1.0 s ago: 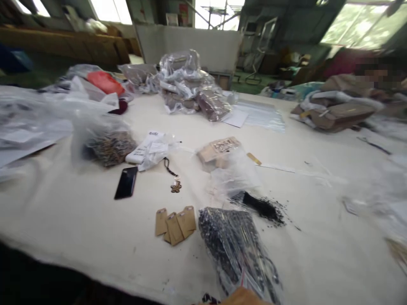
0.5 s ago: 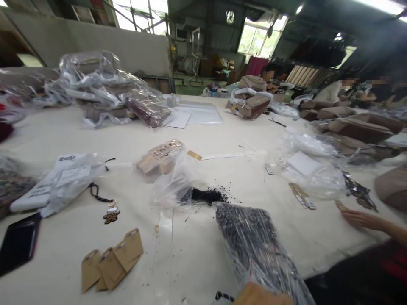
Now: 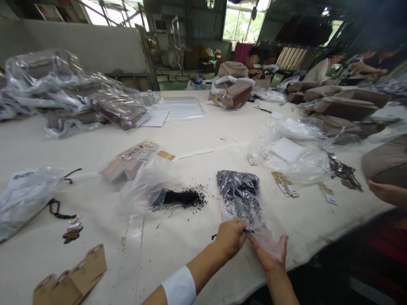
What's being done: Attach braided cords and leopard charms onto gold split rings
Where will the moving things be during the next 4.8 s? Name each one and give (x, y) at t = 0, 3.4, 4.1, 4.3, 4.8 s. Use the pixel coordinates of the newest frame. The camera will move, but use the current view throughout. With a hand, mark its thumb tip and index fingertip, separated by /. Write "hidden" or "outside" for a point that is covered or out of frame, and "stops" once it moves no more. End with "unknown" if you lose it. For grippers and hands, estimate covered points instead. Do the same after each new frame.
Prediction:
small clear bag of white packets: (29, 199) outside outside outside outside
left hand: (245, 233)/(246, 230) outside outside outside outside

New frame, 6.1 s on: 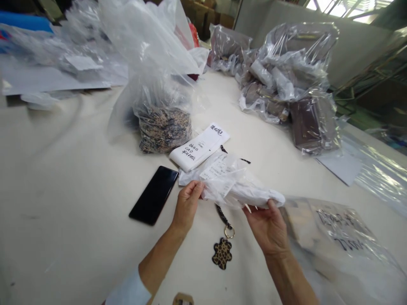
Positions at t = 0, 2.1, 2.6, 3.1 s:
small clear bag of white packets: (219, 178) (228, 185) stops

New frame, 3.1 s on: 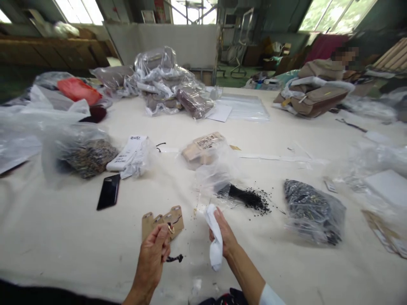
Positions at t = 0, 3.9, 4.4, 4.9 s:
leopard charm with ring and cord: (169, 237) (287, 245) stops
brown cardboard tags: (163, 222) (163, 222) (161, 218) (149, 216)
bundle of black tag fasteners: (245, 197) (245, 197) (236, 194) (219, 195)
left hand: (169, 226)/(170, 230) (214, 236)/(210, 227) (177, 224)/(179, 215) (158, 219)/(160, 212)

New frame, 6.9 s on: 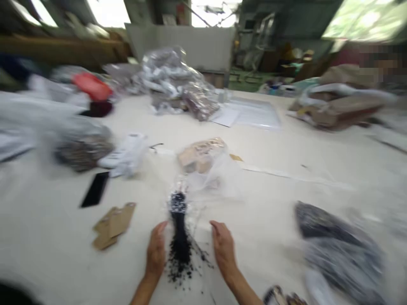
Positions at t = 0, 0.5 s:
left hand: (163, 238)/(168, 225) (206, 252)/(206, 229)
right hand: (216, 230)/(210, 226) (243, 264)/(241, 253)

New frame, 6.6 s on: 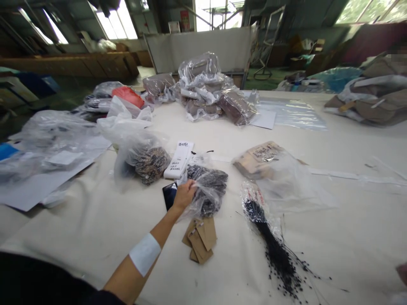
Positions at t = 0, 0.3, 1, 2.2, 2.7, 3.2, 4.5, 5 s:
clear bag of dark braided cords: (206, 190) (196, 172) (133, 205) (126, 210) stops
white paper ring packet: hidden (196, 198) (196, 198) (196, 198) (196, 198) (196, 198) (199, 195) (201, 206)
black smartphone: (170, 196) (170, 196) (170, 196) (200, 239) (286, 232) stops
left hand: (196, 186)/(199, 187) (181, 146)/(183, 147) (108, 201)/(106, 197) (199, 252)/(190, 232) (227, 243)/(211, 223) (198, 270)/(189, 246) (183, 205)/(185, 194) (185, 211)/(189, 211)

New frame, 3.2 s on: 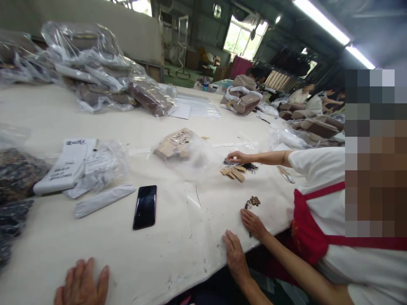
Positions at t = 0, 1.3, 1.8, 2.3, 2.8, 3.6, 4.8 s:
white paper ring packet: (104, 201) (108, 195) (115, 207) (109, 211) (105, 215) (102, 227) (97, 203)
gold split rings: hidden hidden hidden hidden (77, 215) (67, 233) (56, 236)
left hand: (107, 269)/(93, 255) (76, 214)/(77, 200) (83, 221)/(92, 218) (85, 217)/(88, 211) (64, 243)/(74, 234) (63, 230)/(70, 224) (49, 199)/(55, 203)
right hand: (231, 247)/(222, 235) (140, 215)/(121, 216) (113, 225)/(109, 213) (109, 209)/(108, 204) (99, 201)/(99, 199) (89, 215)/(88, 220) (95, 200)/(95, 202)

